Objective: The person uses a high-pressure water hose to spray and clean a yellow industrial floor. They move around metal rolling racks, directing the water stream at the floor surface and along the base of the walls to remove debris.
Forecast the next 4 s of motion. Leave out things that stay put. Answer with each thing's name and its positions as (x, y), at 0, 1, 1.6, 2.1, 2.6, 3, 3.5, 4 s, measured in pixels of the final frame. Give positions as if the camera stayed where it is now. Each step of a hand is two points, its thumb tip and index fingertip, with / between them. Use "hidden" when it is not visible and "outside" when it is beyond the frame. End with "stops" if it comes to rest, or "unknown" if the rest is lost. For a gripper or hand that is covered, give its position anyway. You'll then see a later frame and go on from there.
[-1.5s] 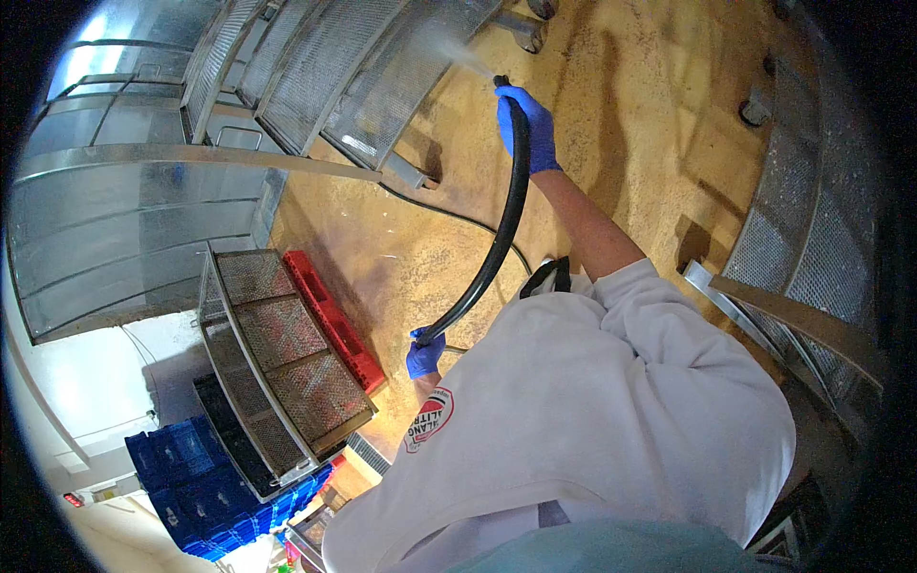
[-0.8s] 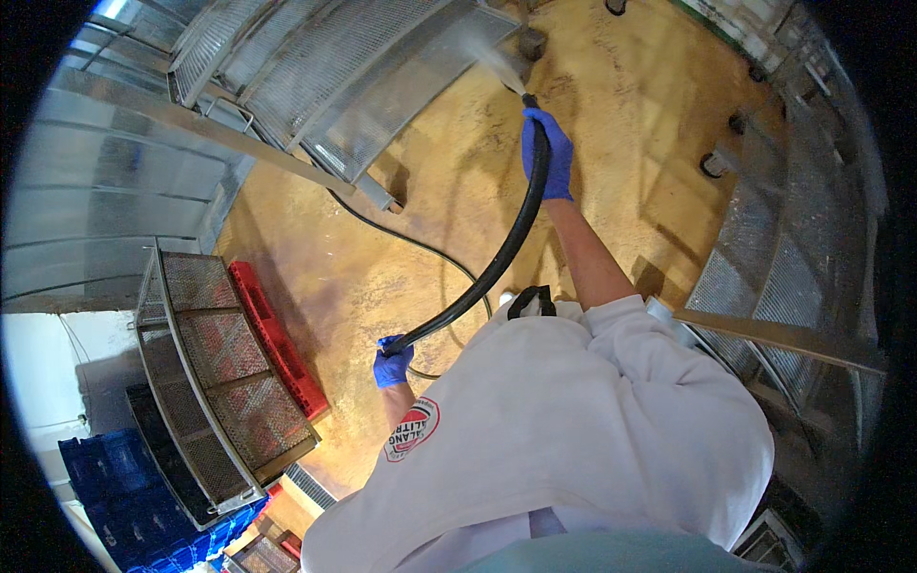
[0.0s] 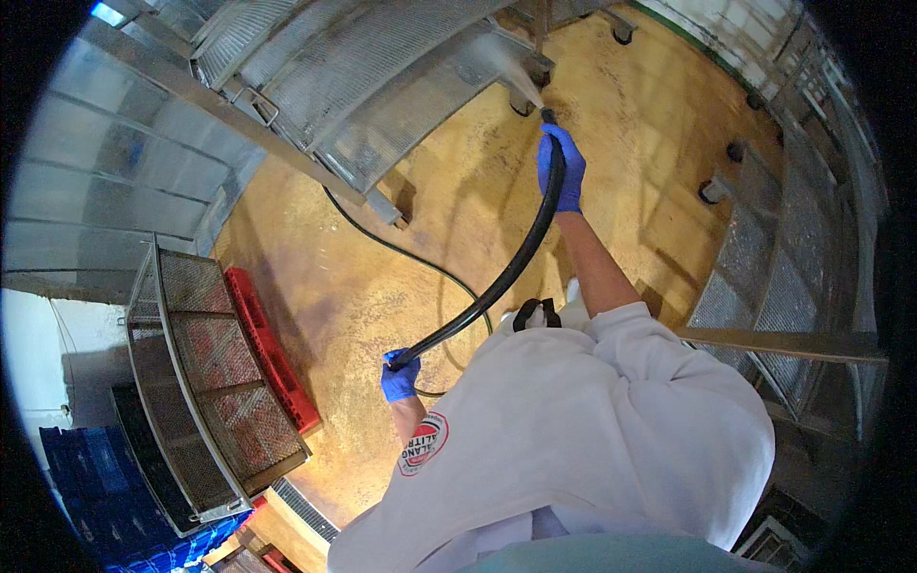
black water hose with nozzle: (513, 272) (593, 249) (586, 227) (555, 230) (534, 235) (532, 243) (532, 247) (525, 224)
left hand: (386, 358)/(384, 359) (425, 346)/(433, 343) (436, 278)/(447, 275) (432, 253)/(443, 254) (424, 255)/(434, 255) (420, 258)/(430, 257) (418, 262)/(427, 259) (425, 255)/(435, 252)
right hand: (546, 141)/(544, 132) (599, 120)/(599, 108) (597, 120)/(595, 109) (575, 137)/(571, 130) (558, 149)/(553, 141) (558, 158)/(553, 151) (545, 161)/(540, 155) (553, 142)/(548, 134)

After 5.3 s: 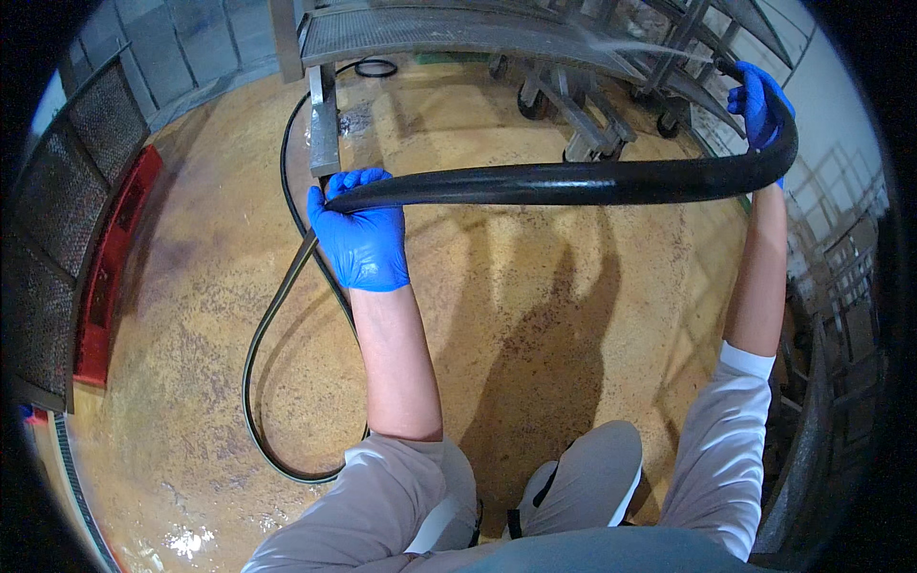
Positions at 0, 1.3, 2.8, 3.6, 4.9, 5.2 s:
black water hose with nozzle: (602, 182) (622, 191) (606, 273) (592, 318) (591, 289) (593, 282)
left hand: (308, 187)/(334, 187) (306, 191)/(329, 188) (289, 201)/(310, 197) (277, 203)/(292, 201) stops
right hand: (748, 73)/(737, 64) (748, 60)/(735, 47) outside outside (668, 4)/outside outside

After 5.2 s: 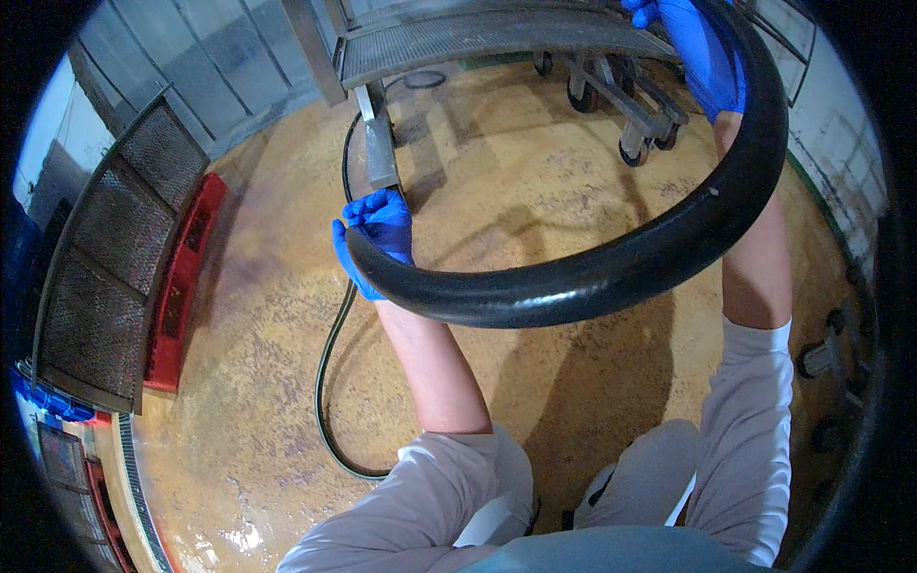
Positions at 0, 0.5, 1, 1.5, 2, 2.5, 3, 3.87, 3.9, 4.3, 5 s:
black water hose with nozzle: (630, 274) (625, 297) (621, 251) (620, 256) (622, 268) (624, 280) (620, 286) (625, 199) (626, 195) (621, 227) (621, 235)
left hand: (331, 219)/(341, 216) (325, 223)/(334, 222) (334, 220)/(340, 220) (328, 222)/(336, 221) (325, 223)/(333, 223) (327, 224)/(335, 222) (326, 225)/(334, 223) (350, 216)/(363, 212) stops

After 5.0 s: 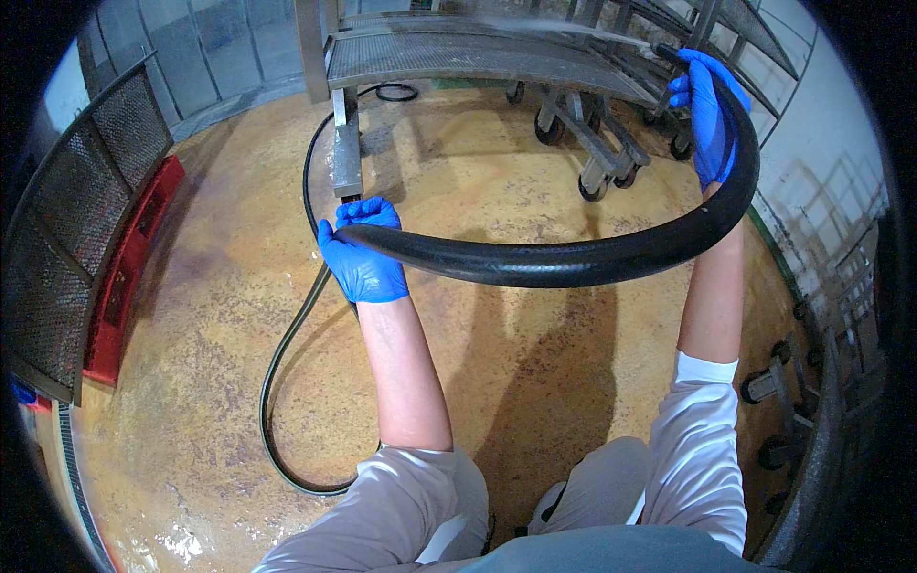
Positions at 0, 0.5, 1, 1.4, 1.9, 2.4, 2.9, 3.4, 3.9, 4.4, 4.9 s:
black water hose with nozzle: (595, 264) (592, 244) (595, 222) (594, 250) (590, 260) (591, 254) (590, 274) (590, 275) (587, 298) (589, 288) (593, 297)
left hand: (323, 221)/(336, 219) (320, 220)/(336, 218) (316, 220)/(331, 218) (308, 220)/(326, 214) (309, 222)/(325, 215) (310, 223)/(323, 216) (306, 221)/(317, 216) (304, 220)/(315, 217) (300, 225)/(315, 220) stops
right hand: (695, 63)/(683, 55) (697, 57)/(685, 49) (707, 59)/(697, 53) (698, 58)/(686, 48) (685, 55)/(671, 43) (680, 45)/(665, 34) (673, 28)/(657, 24) (674, 29)/(658, 25) (645, 16)/(625, 13) (639, 4)/(623, 2) (635, 1)/outside

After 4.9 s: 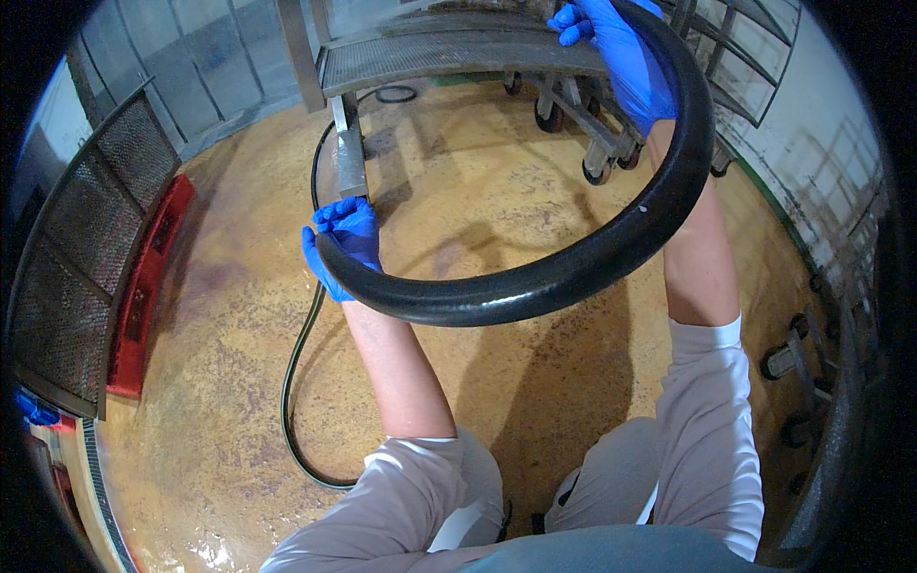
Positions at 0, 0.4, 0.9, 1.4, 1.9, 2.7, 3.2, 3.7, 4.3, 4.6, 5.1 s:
black water hose with nozzle: (580, 271) (580, 251) (576, 235) (574, 241) (577, 243) (568, 198) (569, 215) (574, 186) (569, 212) stops
left hand: (304, 228)/(313, 222) (310, 225)/(318, 222) (313, 226)/(320, 221) (308, 227)/(314, 220) (308, 228)/(314, 216) (309, 223)/(324, 218) (310, 224)/(322, 219) (316, 223)/(332, 218) stops
right hand: outside outside outside outside outside (656, 8)/(647, 8) (648, 6)/(635, 7) (666, 24)/(657, 16) (662, 26)/(650, 16) (657, 24)/(644, 16) (659, 34)/(647, 25)

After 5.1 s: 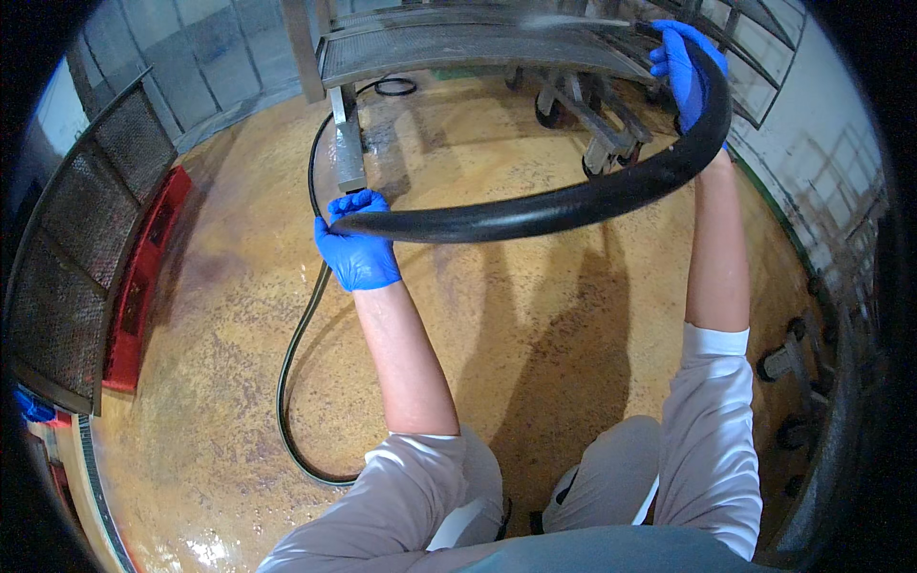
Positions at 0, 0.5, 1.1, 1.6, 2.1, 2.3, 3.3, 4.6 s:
black water hose with nozzle: (580, 205) (571, 198) (554, 251) (557, 271) (551, 276) (553, 280) (546, 282) (559, 287)
left hand: (317, 217)/(330, 211) (312, 213)/(326, 210) (338, 206)/(355, 201) (340, 204)/(355, 202) (330, 205)/(343, 202) (332, 204)/(346, 200) (329, 202)/(342, 198) (332, 195)/(340, 202)
right hand: (669, 32)/(656, 23) (699, 82)/(696, 79) (698, 208)/(693, 203) (685, 213)/(682, 206) (683, 203)/(680, 196) (681, 204)/(678, 195) (663, 203)/(662, 195) (673, 209)/(671, 202)

